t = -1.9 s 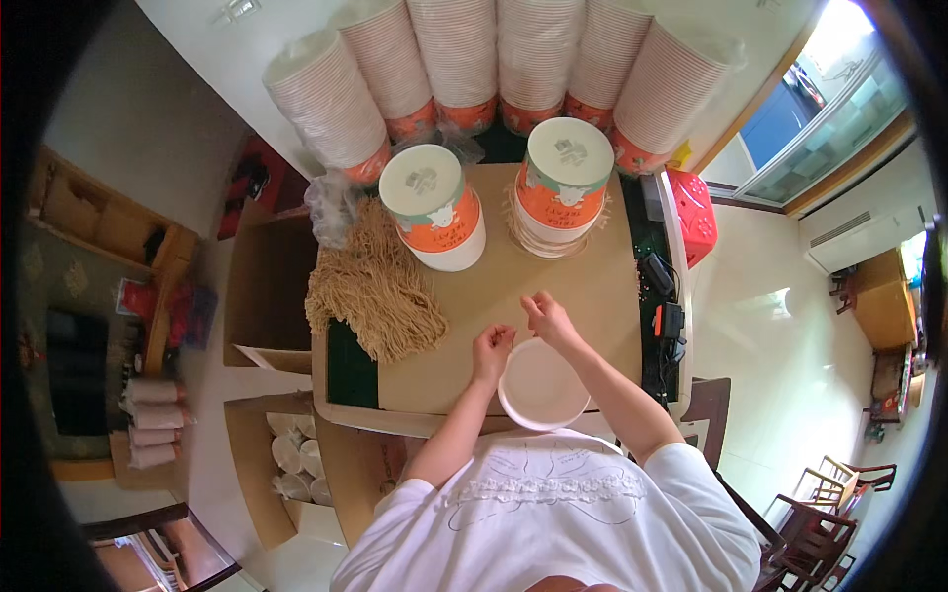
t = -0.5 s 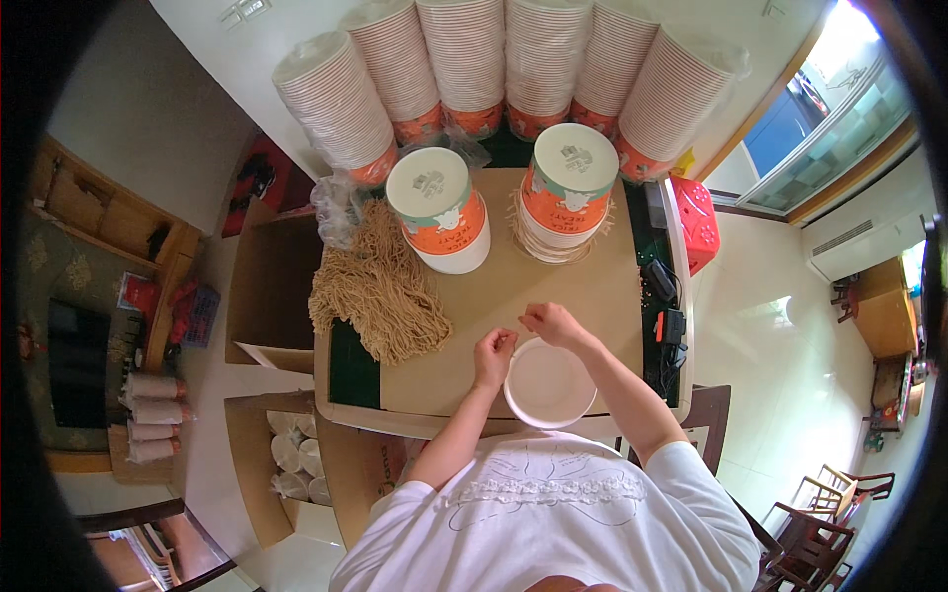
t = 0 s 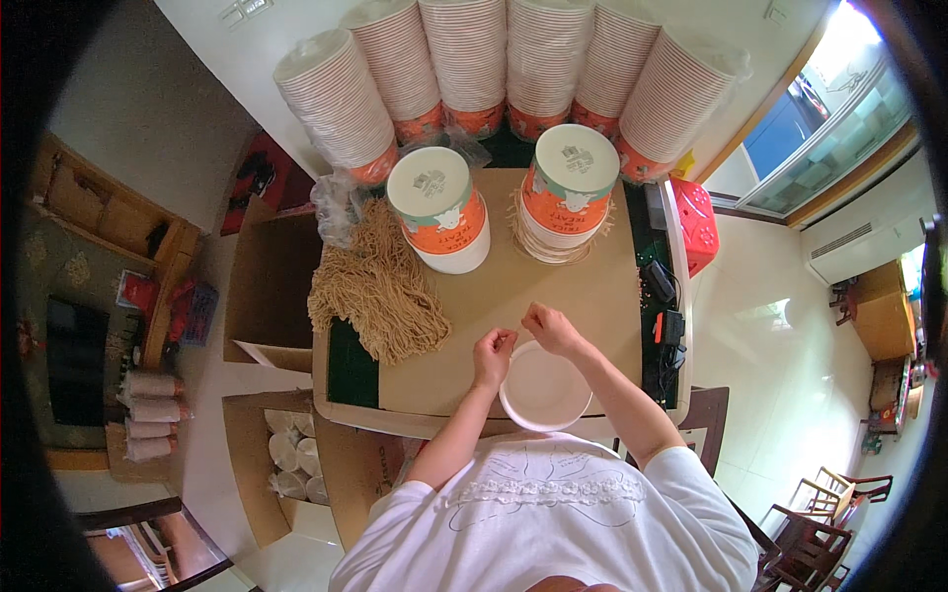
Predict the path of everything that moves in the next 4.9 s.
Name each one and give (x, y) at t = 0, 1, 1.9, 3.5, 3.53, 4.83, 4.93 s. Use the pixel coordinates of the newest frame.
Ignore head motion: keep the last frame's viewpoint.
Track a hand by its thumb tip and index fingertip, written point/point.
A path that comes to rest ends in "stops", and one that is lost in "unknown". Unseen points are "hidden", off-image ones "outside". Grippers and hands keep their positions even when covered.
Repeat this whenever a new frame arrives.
piece of tan twine: (520, 330) (507, 353) (508, 362) (505, 361) (505, 361) (513, 361) (513, 361)
left hand: (510, 336)/(511, 336) (507, 366)/(507, 361) (499, 356)/(502, 360) (499, 361)/(499, 359) stops
right hand: (525, 319)/(529, 324) (518, 349)/(518, 350) stops

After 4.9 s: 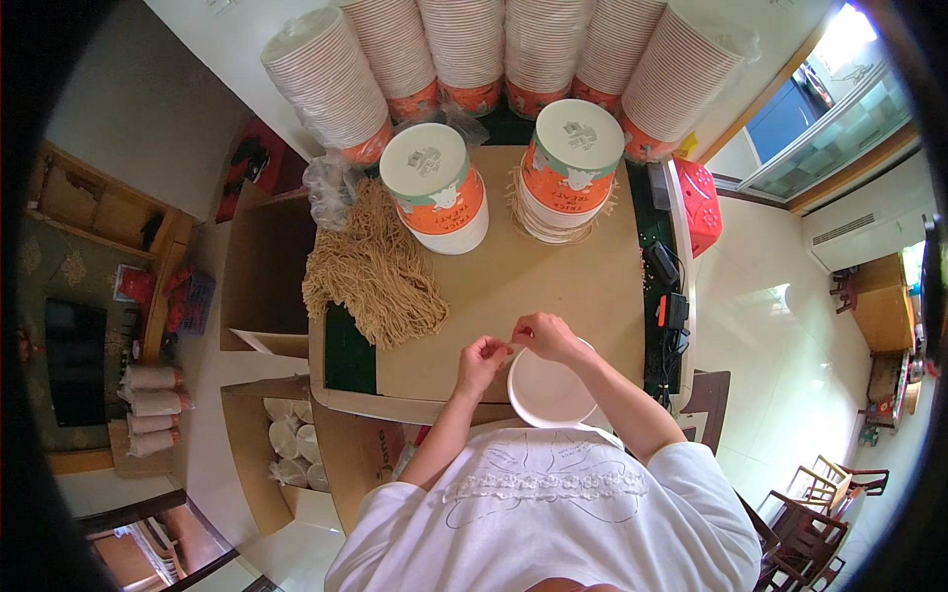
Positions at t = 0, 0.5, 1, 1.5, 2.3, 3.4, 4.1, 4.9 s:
piece of tan twine: (512, 345) (513, 341) (509, 340) (510, 340) (524, 322) (531, 328) (539, 331) (542, 329)
left hand: (504, 348)/(504, 346) (509, 344)/(507, 338) (503, 339)/(507, 338) (504, 339)/(509, 340) (518, 315)/(518, 317) (521, 316)/(521, 310) (536, 328)/(537, 323) (537, 327)/(537, 324)
right hand: (518, 338)/(519, 337) (519, 339)/(521, 337) (517, 340)/(518, 337) (519, 337)/(521, 334) (527, 320)/(533, 323) (542, 332)/(542, 337) (540, 330)/(543, 338) (548, 331)/(548, 337)

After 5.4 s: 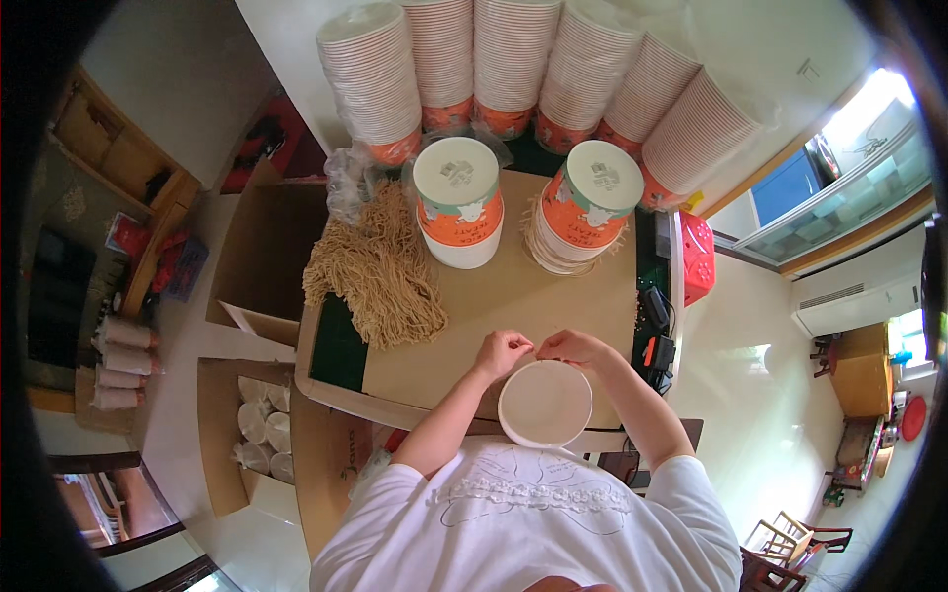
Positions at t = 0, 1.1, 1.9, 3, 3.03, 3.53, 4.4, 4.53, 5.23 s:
paper bucket with white interior: (545, 404) (497, 361) (530, 366) (530, 366) (530, 366) (530, 366) (521, 369) (521, 369) (531, 377)
piece of tan twine: (533, 354) (546, 371) (513, 361) (500, 363) (500, 363) (489, 360) (476, 355) (475, 355) (485, 356)
left hand: (531, 347)/(530, 346) (458, 374)/(456, 353) (517, 372)/(517, 353) (510, 364)/(513, 356) (509, 363)/(512, 355) (501, 351)/(493, 365) (472, 344)/(482, 335) (473, 345)/(483, 335) (484, 352)/(490, 346)
right hand: (540, 355)/(539, 361) (647, 344)/(643, 348) (576, 332)/(545, 321) (519, 362)/(517, 369) (518, 363)/(516, 369) (506, 365)/(509, 362) (492, 347)/(491, 349) (491, 345)/(489, 347) (494, 353)/(494, 354)

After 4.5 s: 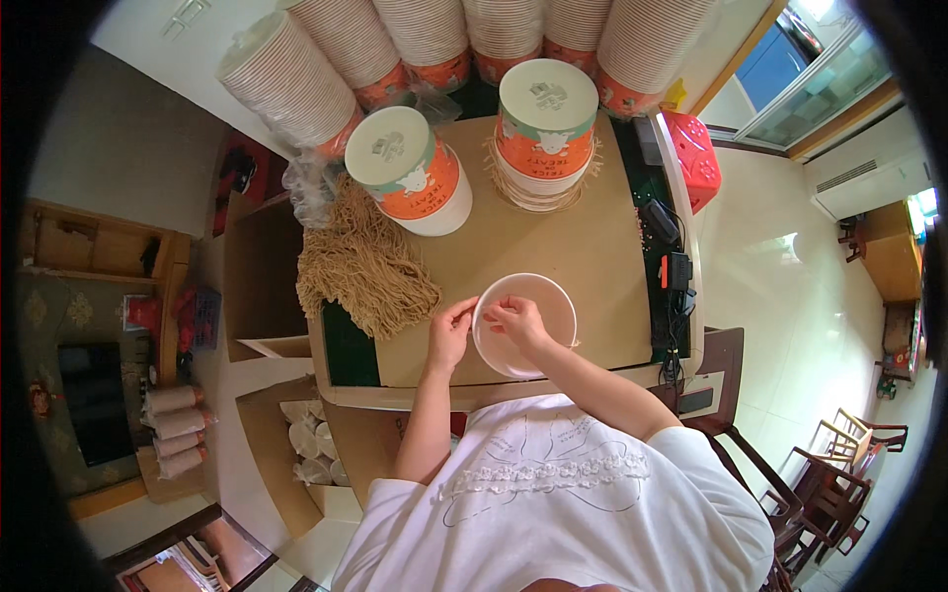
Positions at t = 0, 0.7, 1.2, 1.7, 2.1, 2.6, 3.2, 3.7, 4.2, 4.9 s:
paper bucket with white interior: (524, 326) (537, 331) (545, 329) (558, 330) (540, 357) (531, 358) (544, 360) stops
piece of tan twine: (484, 317) (494, 315) (489, 334) (513, 336) (516, 300) (508, 304) (518, 306) (519, 312) (519, 312) (525, 322)
left hand: (470, 312)/(478, 298) (482, 317)/(488, 308) (487, 314)/(491, 314) (490, 304)/(494, 304) (505, 283)/(508, 284) (503, 307)/(504, 306) (514, 313)/(511, 308) (504, 307)/(514, 310) (505, 308)/(512, 310) (511, 310)/(514, 307)
right hand: (489, 307)/(488, 309) (495, 314)/(496, 315) (491, 361)/(477, 348) (496, 312)/(489, 306) (515, 294)/(518, 293) (513, 297)/(513, 295) (520, 298)/(519, 297) (522, 308)/(522, 306) (527, 319)/(519, 312) (521, 307)/(522, 304)

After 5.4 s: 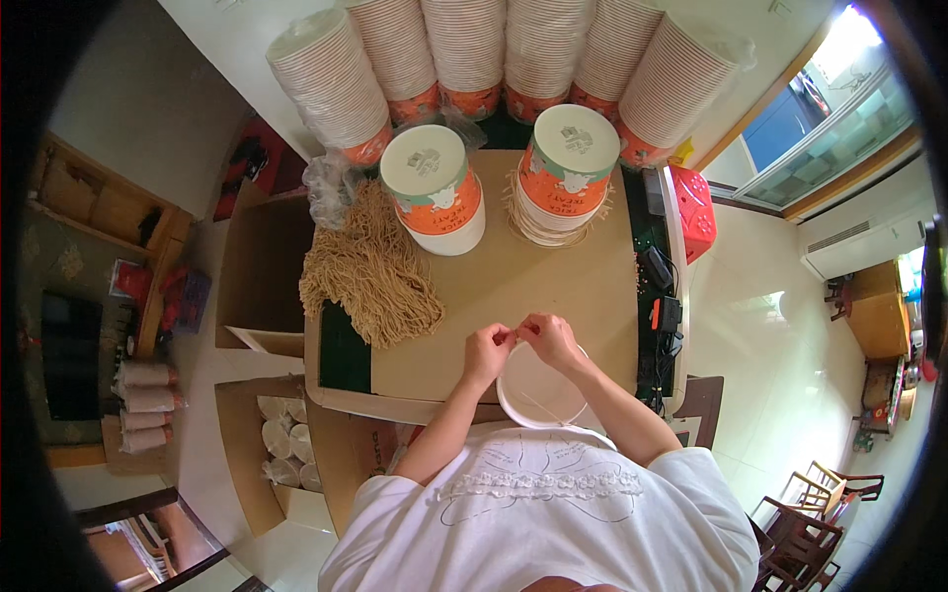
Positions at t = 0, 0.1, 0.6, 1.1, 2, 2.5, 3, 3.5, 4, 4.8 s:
piece of tan twine: (515, 348) (517, 348) (513, 350) (512, 350) (512, 340) (514, 339) (519, 341) (523, 337) (522, 333) (533, 327)
left hand: (512, 333)/(511, 332) (508, 332)/(509, 332) (510, 336)/(512, 335) (511, 337)/(512, 337) (508, 325)/(511, 326) (510, 321)/(513, 319) (515, 326)/(517, 323) (516, 325)/(520, 324) (517, 324)/(520, 325) (523, 309)/(522, 310)

